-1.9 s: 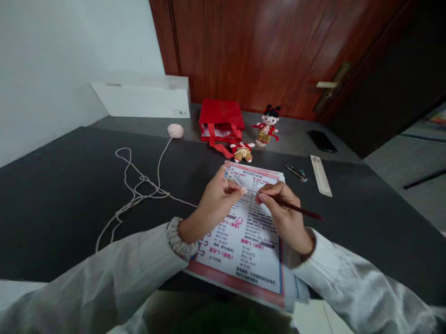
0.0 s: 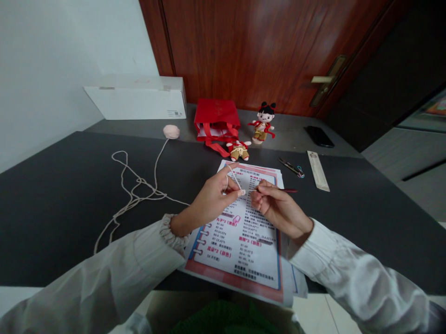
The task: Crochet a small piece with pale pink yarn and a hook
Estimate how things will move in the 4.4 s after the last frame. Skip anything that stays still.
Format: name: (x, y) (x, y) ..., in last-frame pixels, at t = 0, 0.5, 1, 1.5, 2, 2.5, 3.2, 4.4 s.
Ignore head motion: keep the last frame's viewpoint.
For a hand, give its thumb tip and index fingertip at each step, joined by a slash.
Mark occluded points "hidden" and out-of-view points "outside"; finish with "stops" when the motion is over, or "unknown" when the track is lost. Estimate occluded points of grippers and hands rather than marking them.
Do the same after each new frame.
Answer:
dark red crochet hook: (273, 190) (280, 204) (265, 230) (284, 205) (291, 195) (301, 197) (302, 183) (294, 186)
small pale pink crochet piece with its yarn: (242, 192) (243, 195) (245, 198) (240, 193) (239, 196) (242, 195) (243, 195) (255, 187)
left hand: (245, 193)/(242, 165) (247, 196)/(239, 161) (246, 198)/(245, 174) (244, 194)/(240, 169) (247, 199)/(245, 170) (247, 200)/(253, 175) (248, 199)/(262, 178) (265, 190)/(257, 156)
right hand: (257, 188)/(263, 191) (250, 197)/(254, 200) (249, 209)/(243, 214) (255, 198)/(259, 199) (263, 195)/(268, 197) (269, 197)/(273, 198) (276, 192)/(278, 191) (269, 182)/(270, 185)

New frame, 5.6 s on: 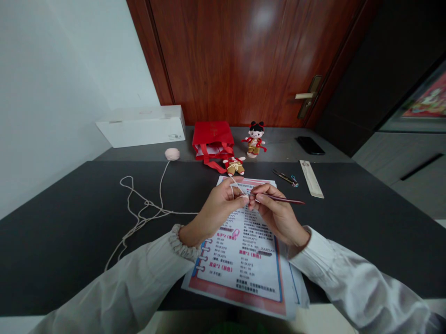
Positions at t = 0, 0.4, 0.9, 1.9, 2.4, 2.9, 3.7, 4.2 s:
dark red crochet hook: (275, 198) (273, 196) (269, 197) (283, 200) (282, 203) (281, 211) (265, 230) (268, 227)
left hand: (254, 201)/(250, 181) (252, 200)/(246, 180) (252, 202)/(248, 185) (247, 200)/(241, 181) (245, 200)/(240, 183) (246, 198)/(241, 183) (242, 198)/(239, 180) (248, 203)/(246, 186)
right hand: (256, 196)/(257, 197) (256, 196)/(260, 196) (255, 196)/(260, 198) (257, 200)/(261, 202) (256, 201)/(260, 203) (254, 205)/(257, 208) (247, 215)/(245, 219) (249, 214)/(244, 215)

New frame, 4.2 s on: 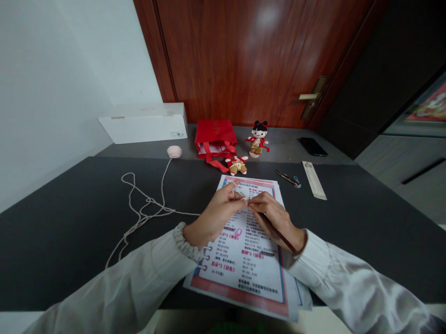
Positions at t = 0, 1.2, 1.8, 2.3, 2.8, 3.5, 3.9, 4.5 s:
dark red crochet hook: (272, 227) (281, 211) (281, 214) (280, 201) (282, 206) (277, 199) (265, 229) (284, 217)
small pale pink crochet piece with its yarn: (246, 200) (242, 193) (240, 193) (242, 193) (241, 196) (246, 200) (247, 203) (243, 201)
left hand: (252, 203)/(249, 185) (246, 193)/(236, 167) (241, 192)/(243, 164) (241, 192)/(246, 168) (243, 197)/(248, 179) (252, 202)/(245, 176) (253, 205)/(244, 175) (249, 203)/(250, 186)
right hand: (252, 213)/(248, 214) (257, 204)/(260, 207) (258, 201)/(261, 205) (260, 192)/(265, 201) (258, 201)/(261, 205) (258, 196)/(264, 201) (249, 215)/(245, 218) (258, 207)/(262, 209)

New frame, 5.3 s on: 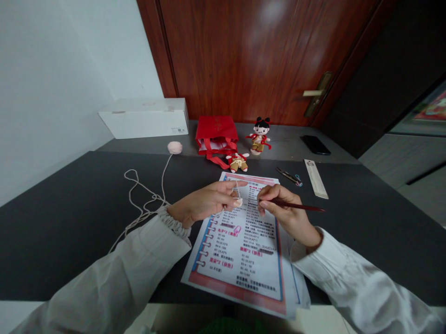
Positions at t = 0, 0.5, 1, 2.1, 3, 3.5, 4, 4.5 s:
dark red crochet hook: (287, 204) (288, 206) (275, 196) (277, 198) (280, 199) (287, 203) stops
small pale pink crochet piece with its yarn: (239, 201) (238, 208) (244, 202) (250, 200) (251, 199) (253, 195) stops
left hand: (243, 206)/(252, 187) (239, 212)/(253, 195) (249, 207)/(257, 186) (257, 206)/(256, 183) (254, 198)/(258, 188) (255, 200)/(255, 184) (254, 191)/(256, 184) (257, 199)/(257, 190)
right hand: (260, 205)/(265, 205) (261, 210)/(266, 208) (261, 197)/(265, 197) (251, 201)/(257, 199) (252, 200)/(259, 198) (255, 195)/(260, 194) stops

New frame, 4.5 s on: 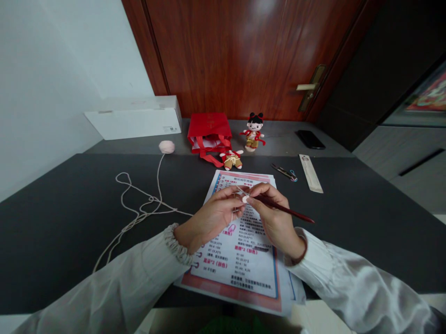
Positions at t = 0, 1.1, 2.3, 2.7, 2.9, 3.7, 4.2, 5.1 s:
dark red crochet hook: (278, 207) (279, 208) (272, 200) (279, 198) (281, 201) (278, 204) (277, 205) (274, 210)
small pale pink crochet piece with its yarn: (245, 199) (245, 197) (240, 198) (236, 196) (236, 195) (234, 194) stops
left hand: (249, 201)/(249, 192) (248, 199)/(245, 196) (245, 200)/(239, 176) (240, 197)/(235, 174) (239, 197)/(235, 175) (237, 197)/(232, 173) stops

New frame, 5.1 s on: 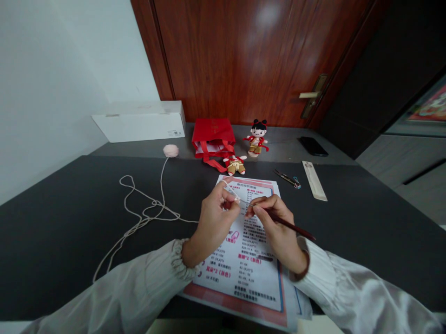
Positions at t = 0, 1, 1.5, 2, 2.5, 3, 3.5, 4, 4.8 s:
dark red crochet hook: (280, 220) (267, 239) (278, 225) (280, 215) (278, 212) (278, 214) (275, 206) (274, 207) (278, 209)
small pale pink crochet piece with its yarn: (236, 200) (238, 203) (235, 199) (235, 198) (236, 197) (236, 198) (244, 202) (245, 206) (249, 208)
left hand: (239, 203)/(237, 182) (233, 202)/(239, 182) (232, 201)/(237, 181) (232, 200)/(242, 182) (232, 201)/(239, 193) (237, 201)/(237, 196) (251, 204)/(246, 193) (253, 212)/(248, 192) (252, 210)/(250, 192)
right hand: (255, 209)/(257, 214) (247, 219)/(246, 223) (252, 212)/(254, 215) (254, 206)/(254, 212) (255, 201)/(257, 208) (254, 205)/(257, 209) (256, 198)/(259, 204) (249, 207)/(252, 205) (251, 207)/(258, 206)

